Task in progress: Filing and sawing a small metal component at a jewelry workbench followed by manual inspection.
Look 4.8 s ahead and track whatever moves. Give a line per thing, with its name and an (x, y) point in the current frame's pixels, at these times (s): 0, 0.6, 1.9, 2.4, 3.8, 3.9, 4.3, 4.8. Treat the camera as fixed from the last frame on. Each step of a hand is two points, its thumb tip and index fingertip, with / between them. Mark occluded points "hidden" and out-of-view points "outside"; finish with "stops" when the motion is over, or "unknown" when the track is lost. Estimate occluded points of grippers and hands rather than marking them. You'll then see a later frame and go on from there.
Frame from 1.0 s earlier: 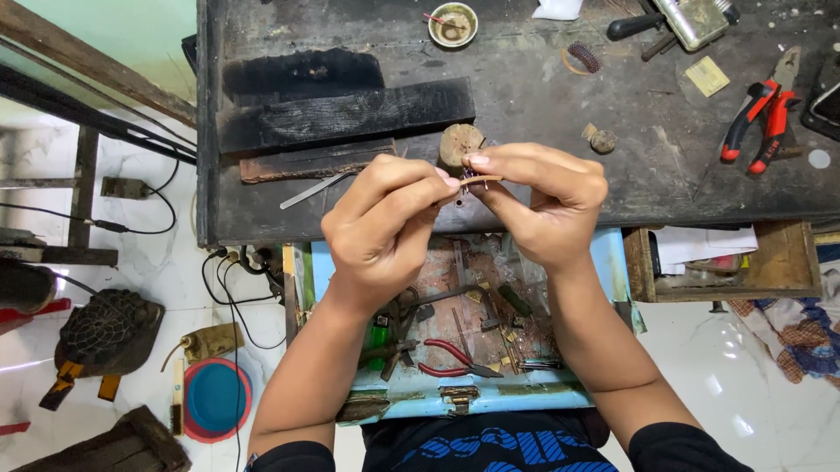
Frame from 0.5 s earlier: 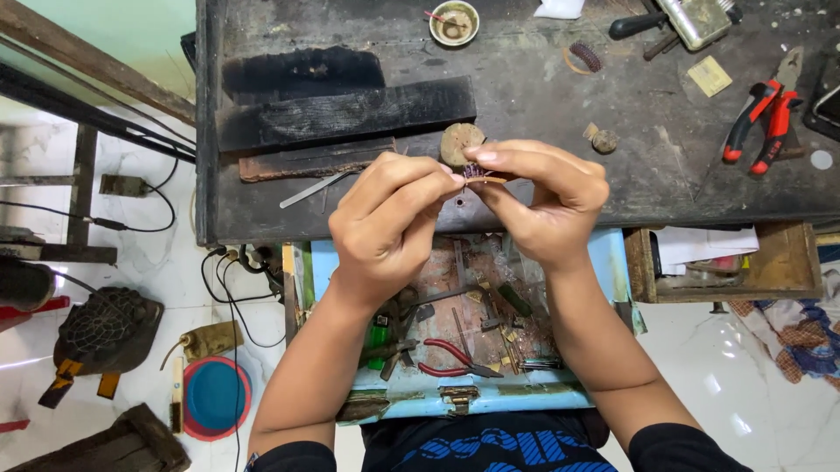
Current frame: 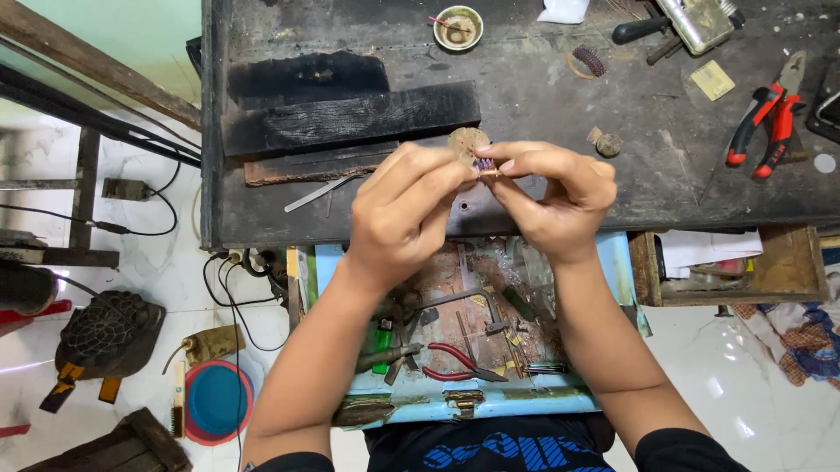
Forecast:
small copper-colored jewelry piece with purple ribbed section: (486, 169) (461, 194) (457, 219) (459, 218) (461, 224) (461, 223) (462, 221) (464, 217)
left hand: (461, 168)/(476, 176) (438, 192)/(449, 202) (426, 225)/(441, 228) (440, 221)/(446, 223) (443, 234)/(450, 227) (443, 234)/(450, 227) (445, 229)/(449, 224) (446, 223)/(450, 220)
right hand: (478, 165)/(503, 173) (459, 195)/(475, 205) (465, 221)/(470, 234) (468, 222)/(475, 231) (463, 223)/(474, 237) (463, 223)/(474, 237) (466, 223)/(480, 236) (467, 218)/(479, 229)

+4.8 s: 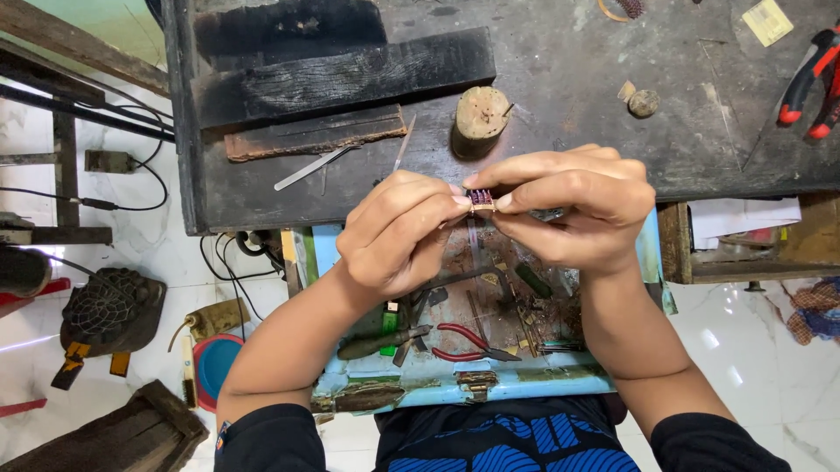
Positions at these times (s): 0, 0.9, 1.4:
left hand: (460, 211)/(464, 207) (408, 144)/(416, 142) (401, 198)/(417, 188)
right hand: (483, 202)/(499, 215) (481, 205)/(496, 212) (487, 196)/(515, 196)

